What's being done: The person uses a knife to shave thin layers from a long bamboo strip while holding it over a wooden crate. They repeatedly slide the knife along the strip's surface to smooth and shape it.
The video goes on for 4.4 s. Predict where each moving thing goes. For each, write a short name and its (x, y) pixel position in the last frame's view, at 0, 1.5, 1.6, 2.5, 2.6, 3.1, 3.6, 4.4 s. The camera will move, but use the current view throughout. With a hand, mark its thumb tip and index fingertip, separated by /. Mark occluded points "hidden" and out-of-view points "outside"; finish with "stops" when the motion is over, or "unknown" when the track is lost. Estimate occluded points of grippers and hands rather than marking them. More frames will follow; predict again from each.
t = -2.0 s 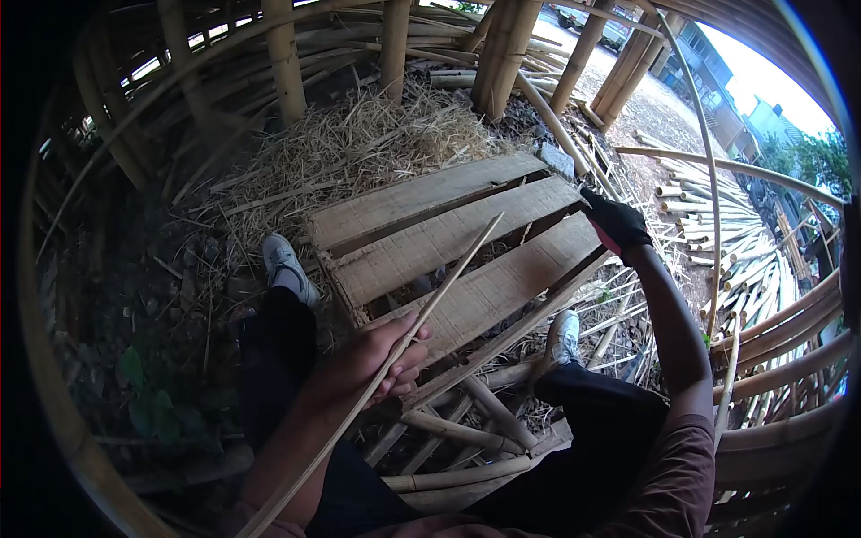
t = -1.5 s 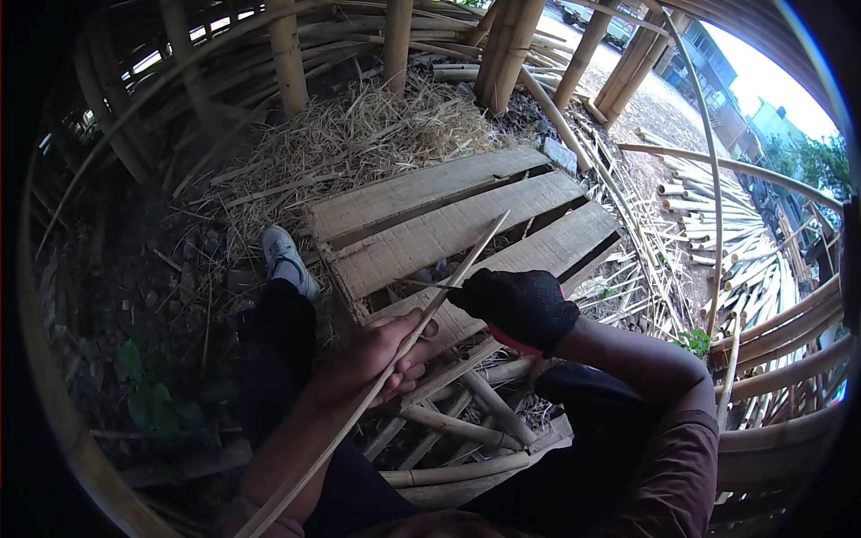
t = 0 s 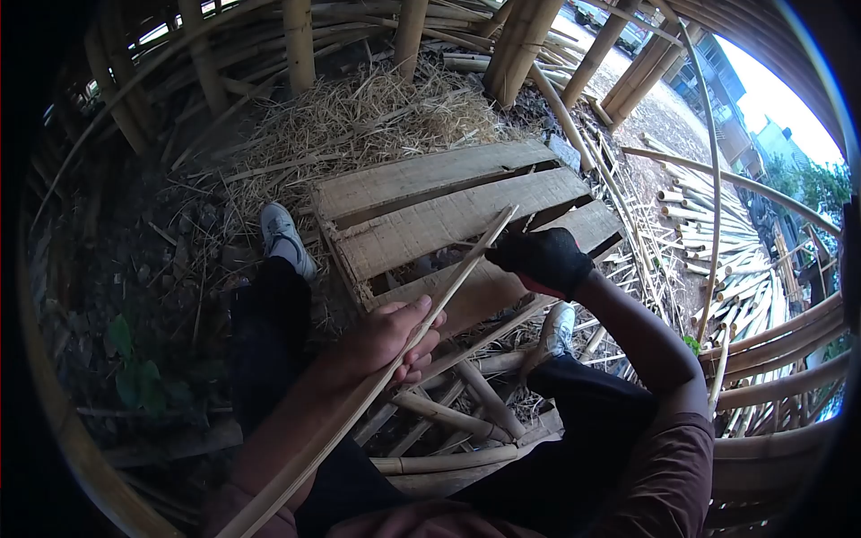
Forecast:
long bamboo strip: (387, 370) (381, 352) (371, 341) (383, 352) (384, 354) (387, 367) stops
small knife: (487, 252) (545, 163) (560, 164) (481, 247) (450, 260) (455, 276) (490, 236) (490, 230)
left hand: (435, 299)/(444, 331) (422, 284)/(433, 313) (410, 270)/(419, 297) (419, 285)/(429, 313) (420, 291)/(429, 316) (423, 294)/(433, 326) (425, 295)/(436, 329) (426, 297)/(431, 333)
right hand: (509, 260)/(491, 253) (548, 199)/(553, 163) (557, 202)/(565, 170) (502, 252)/(489, 236) (478, 283)/(469, 266) (488, 289)/(464, 282) (510, 252)/(492, 241) (514, 250)/(507, 242)

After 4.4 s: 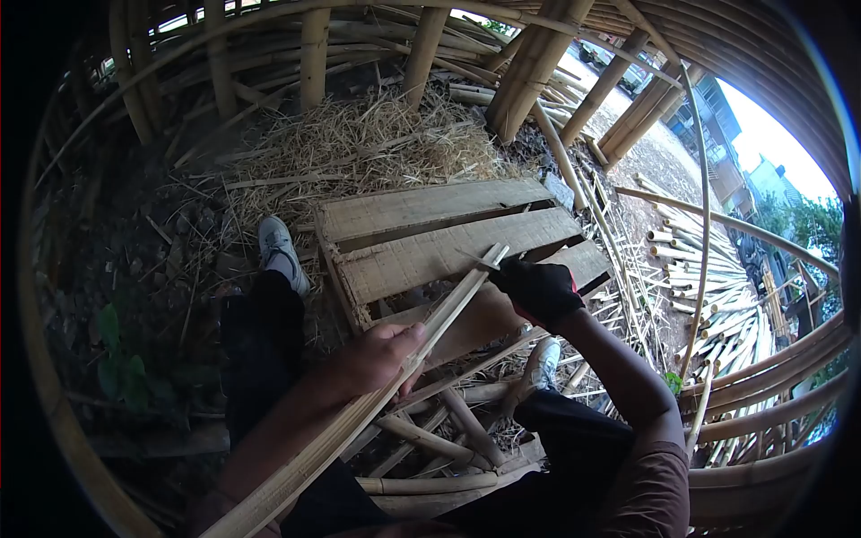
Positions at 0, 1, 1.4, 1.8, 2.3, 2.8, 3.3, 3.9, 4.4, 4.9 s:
small knife: (486, 265) (493, 260) (490, 256) (494, 249) (494, 245) (491, 240) (490, 243) (498, 246) (488, 265) (464, 305)
right hand: (508, 285)/(501, 277) (495, 281)/(488, 275) (503, 283)/(488, 269) (504, 258)/(502, 270) (505, 232)/(513, 265) (500, 229)/(504, 253) (501, 232)/(511, 259) (511, 237)/(510, 267) (501, 291)/(499, 281) (487, 319)/(469, 310)

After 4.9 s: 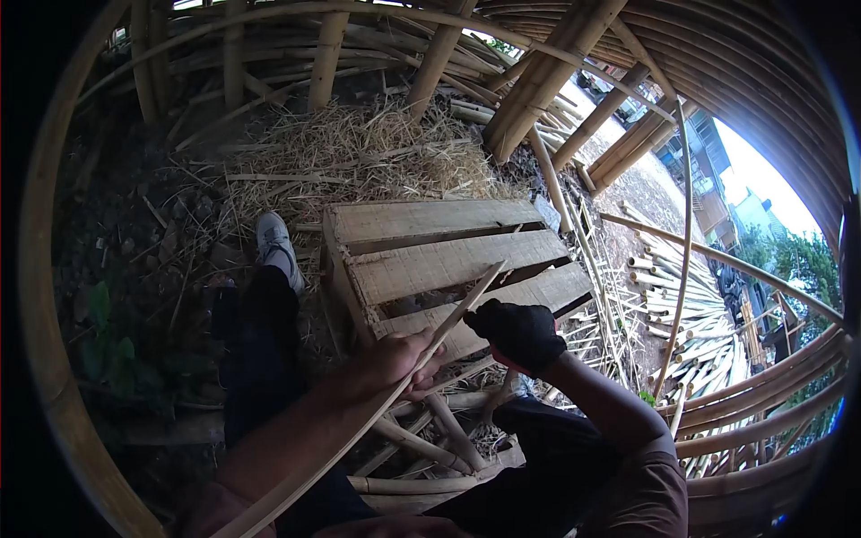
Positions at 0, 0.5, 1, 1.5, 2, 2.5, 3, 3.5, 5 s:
long bamboo strip: (390, 395) (393, 393) (391, 393) (389, 388) (384, 387) (380, 385) (376, 385) (382, 381) (396, 367)
small knife: (465, 312) (493, 282) (492, 295) (511, 276) (501, 263) (497, 258) (476, 267) (477, 267) (468, 287)
right hand: (485, 326)/(469, 317) (508, 296)/(493, 291) (504, 305)/(500, 302) (531, 285)/(527, 286) (513, 263)/(513, 293) (504, 256)/(512, 285) (489, 263)/(499, 296) (489, 263)/(499, 298) (481, 287)/(483, 331)

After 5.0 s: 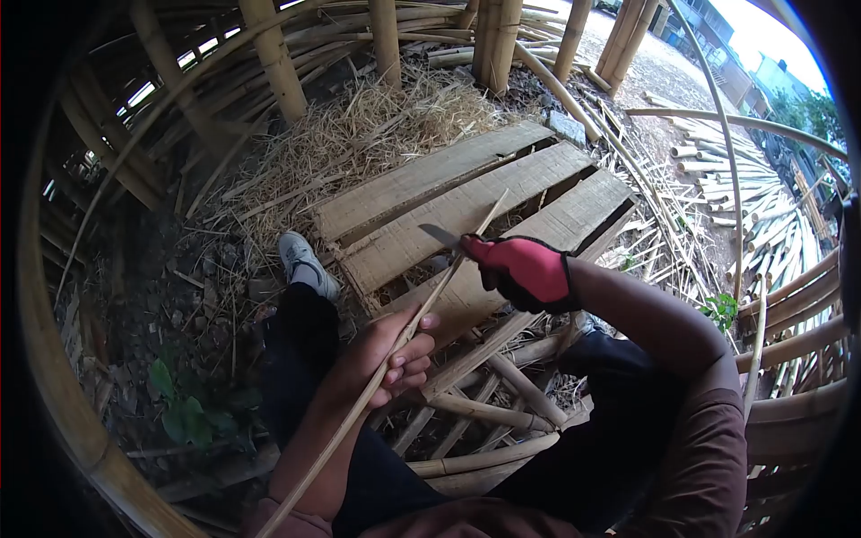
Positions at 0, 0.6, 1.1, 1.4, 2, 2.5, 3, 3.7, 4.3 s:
long bamboo strip: (389, 358) (386, 359) (390, 356) (390, 357) (393, 363) (397, 367) (397, 378) (398, 378) (389, 372)
small knife: (455, 243) (442, 259) (436, 278) (444, 252) (462, 264) (454, 276) (469, 268) (515, 209) (527, 191)
left hand: (417, 303)/(426, 326) (418, 303)/(426, 322) (423, 298)/(430, 315) (422, 299)/(430, 316) (421, 298)/(434, 322) (425, 300)/(439, 327) (425, 310)/(436, 345) (430, 301)/(440, 331) (417, 300)/(429, 326)
right hand: (468, 239)/(491, 287) (459, 246)/(488, 295) (456, 272)/(490, 316) (462, 248)/(487, 295) (489, 274)/(466, 266) (476, 292)/(496, 277) (488, 281)/(507, 275) (533, 216)/(538, 213) (546, 192)/(542, 190)

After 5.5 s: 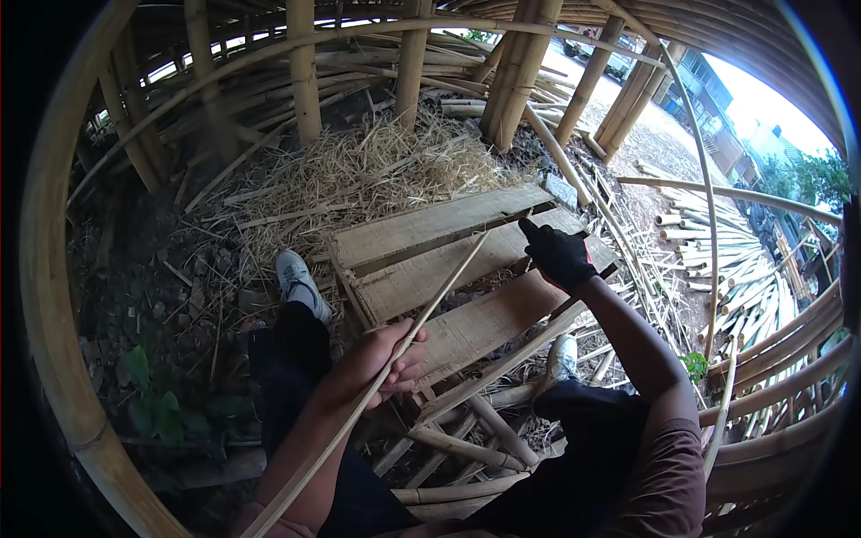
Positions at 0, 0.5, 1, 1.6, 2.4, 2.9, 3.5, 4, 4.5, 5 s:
long bamboo strip: (377, 381) (364, 375) (369, 375) (345, 373) (347, 382) (347, 376) (354, 374) (355, 376) (357, 376) hidden
small knife: (521, 222) (519, 237) (516, 249) (540, 243) (476, 292) (437, 365) (468, 353) (469, 352) (457, 333) (447, 297)
left hand: (412, 321)/(420, 340) (397, 313)/(407, 330) (404, 315)/(412, 333) (385, 306)/(399, 322) (388, 308)/(403, 325) (385, 310)/(400, 326) (390, 314)/(405, 329) stops
right hand: (533, 250)/(525, 225) (528, 251)/(519, 235) (521, 254)/(537, 243) (558, 264)/(549, 236) (509, 316)/(488, 290) (480, 380)/(450, 358) (512, 374)/(483, 344) (514, 371)/(484, 345) (503, 349)/(482, 328) (493, 316)/(462, 292)

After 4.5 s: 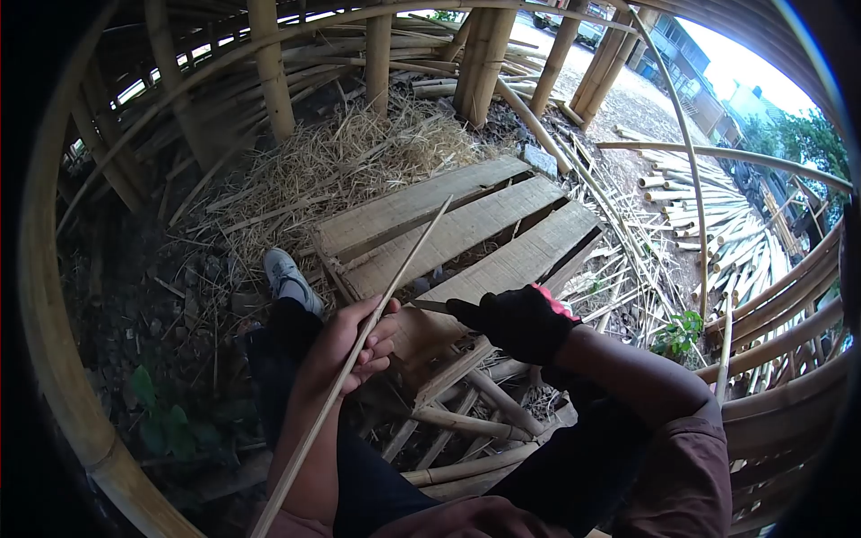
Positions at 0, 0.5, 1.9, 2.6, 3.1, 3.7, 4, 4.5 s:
long bamboo strip: (350, 360) hidden (370, 349) (373, 348) (366, 353) (411, 381) (406, 388) (403, 382)
small knife: (445, 308) (431, 273) (532, 207) (478, 237) (514, 224) (491, 239) (476, 247) (457, 262)
right hand: (492, 320)/(470, 301) (479, 287)/(445, 267) (551, 219)/(542, 208) (514, 246)/(489, 232) (513, 213)/(515, 202) (495, 232)/(512, 263) (481, 241)/(505, 269) (468, 254)/(493, 283)

